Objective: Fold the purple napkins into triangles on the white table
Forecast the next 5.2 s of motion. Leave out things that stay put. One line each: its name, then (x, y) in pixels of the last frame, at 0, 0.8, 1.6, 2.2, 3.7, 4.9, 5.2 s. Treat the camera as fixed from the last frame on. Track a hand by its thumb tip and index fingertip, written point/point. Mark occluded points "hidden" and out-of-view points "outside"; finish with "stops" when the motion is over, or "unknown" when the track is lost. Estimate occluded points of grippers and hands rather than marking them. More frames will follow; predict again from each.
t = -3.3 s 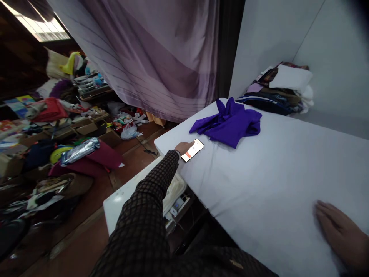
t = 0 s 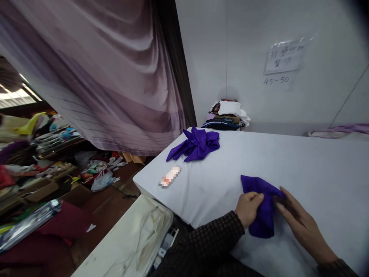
purple napkin: (262, 203) (251, 204) (259, 208) (263, 193) (247, 190) (268, 181) (266, 178)
right hand: (278, 206)/(279, 187) (253, 208)/(250, 195) (258, 202)/(254, 194) (325, 188)/(320, 192) (319, 245)/(312, 243) (339, 151)/(339, 153) (312, 150)/(309, 142)

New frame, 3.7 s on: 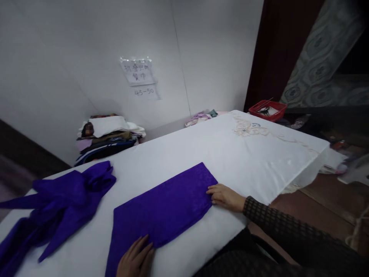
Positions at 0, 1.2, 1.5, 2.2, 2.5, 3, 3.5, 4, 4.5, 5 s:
purple napkin: (161, 212) (174, 185) (173, 181) (172, 188) (180, 191) (176, 188) stops
left hand: (148, 251)/(155, 243) (111, 164)/(111, 163) (117, 173)/(107, 173) (129, 242)/(125, 233) (129, 256)/(128, 245) (162, 206)/(153, 198) (152, 201)/(143, 195) (148, 190)/(140, 186) (159, 173)/(152, 170) (147, 168)/(140, 167)
right hand: (212, 202)/(211, 203) (192, 139)/(193, 140) (183, 144)/(180, 139) (220, 196)/(216, 195) (231, 183)/(224, 184) (183, 202)/(178, 191) (200, 174)/(197, 165) (191, 166)/(191, 159) (172, 169)/(171, 161) (181, 149)/(184, 145)

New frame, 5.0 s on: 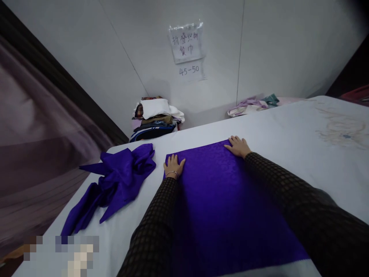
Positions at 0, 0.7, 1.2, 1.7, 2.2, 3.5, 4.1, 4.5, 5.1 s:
purple napkin: (216, 204) (216, 204) (216, 204) (216, 204) (216, 204) (216, 204) (221, 205) (225, 213) (233, 251)
left hand: (184, 159)/(177, 155) (204, 204)/(197, 186) (179, 249)/(169, 228) (173, 270)/(161, 248) (231, 274)/(218, 239) outside/(164, 273) (163, 264)/(161, 251) (162, 274)/(164, 259) outside
right hand: (224, 145)/(228, 139) (229, 198)/(224, 180) (275, 227)/(267, 200) (302, 247)/(289, 216) outside/(229, 241) (318, 244)/(299, 232) (307, 238)/(295, 223) (319, 246)/(304, 232) outside/(353, 245)

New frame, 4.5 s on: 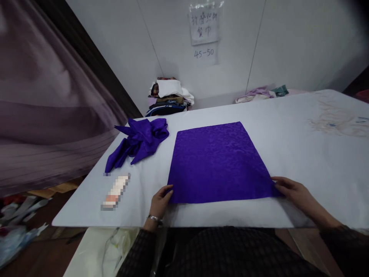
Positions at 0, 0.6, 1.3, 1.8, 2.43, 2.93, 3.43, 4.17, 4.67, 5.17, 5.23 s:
purple napkin: (217, 161) (218, 171) (215, 152) (214, 148) (212, 148) (211, 146) (215, 169) (214, 172) (216, 178) (213, 174) (215, 170)
left hand: (172, 191)/(173, 187) (158, 201)/(163, 197) (170, 149)/(169, 151) (177, 139)/(174, 142) (176, 140)/(175, 143) (169, 158)/(169, 160) (171, 201)/(164, 206) (154, 184)/(151, 193) (189, 216)/(193, 221) (207, 207)/(208, 210) (209, 205)/(207, 205)
right hand: (275, 185)/(269, 180) (301, 192)/(294, 181) (263, 141)/(265, 135) (243, 129)/(243, 126) (245, 132)/(245, 129) (258, 139)/(259, 137) (271, 186)/(268, 187) (251, 199)/(245, 196) (214, 135)/(211, 134) (209, 130)/(208, 130) (211, 127)/(210, 127)

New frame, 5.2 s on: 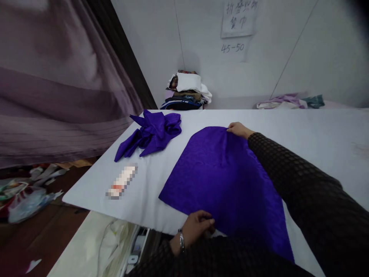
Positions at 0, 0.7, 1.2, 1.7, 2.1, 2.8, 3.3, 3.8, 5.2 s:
purple napkin: (225, 179) (245, 174) (243, 136) (225, 175) (229, 182) (232, 183) (230, 186) (220, 183) (213, 187)
left hand: (216, 221)/(212, 218) (207, 198)/(206, 201) (173, 127)/(177, 118) (177, 195)/(182, 194) (173, 198)/(176, 195) (180, 174)/(178, 172) (177, 178)/(174, 174) (176, 165)/(172, 163) (169, 171)/(167, 171)

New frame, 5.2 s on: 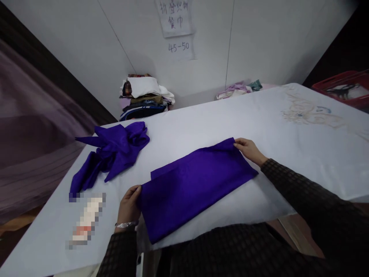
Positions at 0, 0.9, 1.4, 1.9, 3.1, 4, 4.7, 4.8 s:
purple napkin: (193, 185) (195, 185) (193, 187) (191, 188) (198, 180) (197, 179) (207, 175) (208, 174)
left hand: (143, 187)/(142, 188) (145, 188)/(144, 188) (138, 196)/(135, 195) (140, 190)/(138, 190) (155, 170)/(155, 171) (157, 170)/(156, 171) (159, 176)/(160, 177) (162, 183)/(162, 184)
right hand: (233, 145)/(230, 144) (229, 142)/(228, 142) (234, 147)/(231, 145) (218, 148)/(218, 148) (230, 141)/(227, 137) (231, 140)/(227, 136) (230, 141)/(228, 139) (232, 141)/(230, 140)

